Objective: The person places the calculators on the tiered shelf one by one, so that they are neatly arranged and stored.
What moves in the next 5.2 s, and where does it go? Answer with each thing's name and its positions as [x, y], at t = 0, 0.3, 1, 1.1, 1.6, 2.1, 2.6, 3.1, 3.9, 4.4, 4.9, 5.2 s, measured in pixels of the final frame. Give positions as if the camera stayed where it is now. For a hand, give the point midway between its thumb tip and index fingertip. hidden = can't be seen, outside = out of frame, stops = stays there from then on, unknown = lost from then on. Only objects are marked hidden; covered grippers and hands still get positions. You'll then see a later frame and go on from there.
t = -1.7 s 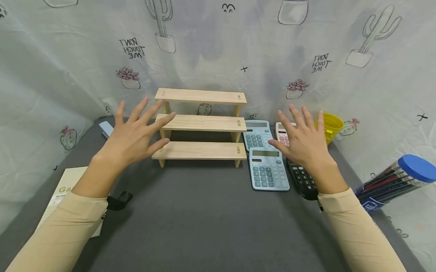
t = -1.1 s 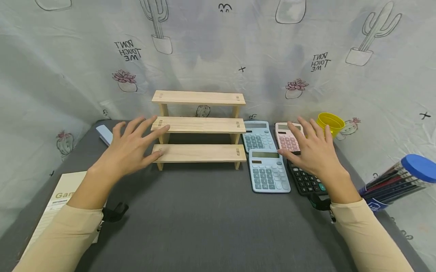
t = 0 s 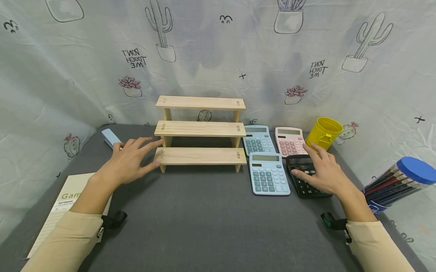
black calculator: [307, 175] [307, 175] [305, 175] [305, 175] [306, 174] [308, 168] [302, 157] [290, 145] [263, 128] [243, 116] [222, 106] [208, 99]
right hand: [299, 158] [299, 163] [300, 174] [300, 176] [303, 176] [308, 168] [302, 158] [290, 146] [264, 130] [244, 119] [222, 108] [207, 101]

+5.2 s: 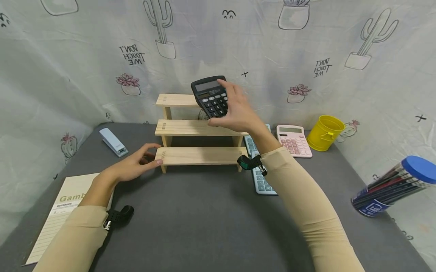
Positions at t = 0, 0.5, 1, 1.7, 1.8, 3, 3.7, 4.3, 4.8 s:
black calculator: [214, 98] [203, 95] [197, 95] [190, 96] [190, 96] [184, 94] stops
right hand: [211, 100] [197, 96] [190, 98] [183, 101] [183, 102] [177, 100] [180, 101] [200, 116] [219, 124]

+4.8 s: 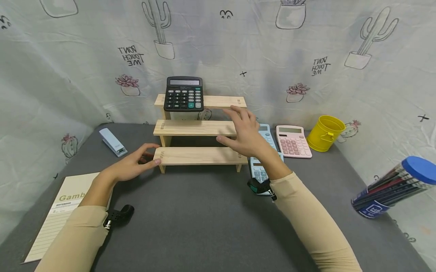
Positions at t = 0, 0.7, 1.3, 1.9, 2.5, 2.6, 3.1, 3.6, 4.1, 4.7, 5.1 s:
light blue calculator: [268, 174] [268, 174] [268, 174] [268, 174] [268, 174] [268, 174] [270, 174] [274, 171] [279, 160] [277, 153] [267, 139]
right hand: [217, 123] [239, 139] [251, 154] [257, 159] [256, 164] [257, 165] [258, 170] [264, 167] [269, 158] [267, 148] [258, 135]

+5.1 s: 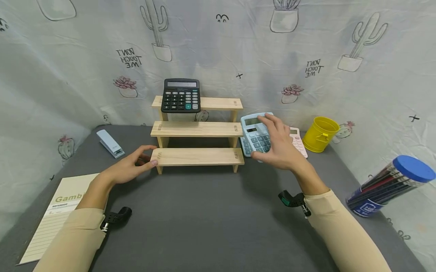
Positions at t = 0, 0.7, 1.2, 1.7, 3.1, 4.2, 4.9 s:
light blue calculator: [261, 136] [237, 116] [229, 108] [221, 102] [217, 97] stops
right hand: [253, 135] [228, 116] unknown

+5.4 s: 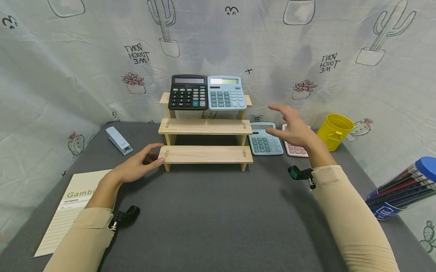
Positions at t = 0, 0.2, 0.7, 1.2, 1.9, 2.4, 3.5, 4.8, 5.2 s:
pink calculator: [299, 141] [299, 141] [299, 141] [299, 141] [298, 140] [298, 141] [300, 144] [287, 137] [277, 137]
right hand: [267, 118] [271, 122] [280, 129] [287, 134] [291, 139] [293, 140] [295, 141] [283, 138] [270, 140]

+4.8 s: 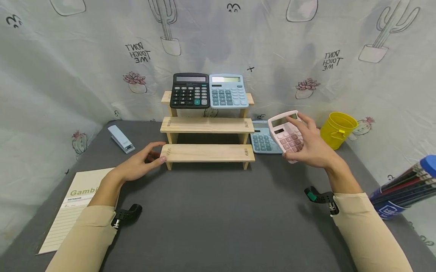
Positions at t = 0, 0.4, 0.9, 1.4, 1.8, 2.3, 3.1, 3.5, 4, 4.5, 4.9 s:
pink calculator: [290, 135] [279, 135] [262, 137] [241, 138] [229, 135] [218, 136] [208, 131] [202, 129] [197, 126] [195, 125] [190, 123]
right hand: [285, 137] [273, 138] [257, 141] [236, 142] [225, 141] [214, 140] [203, 132] [197, 131] [189, 128] [190, 129] [186, 128]

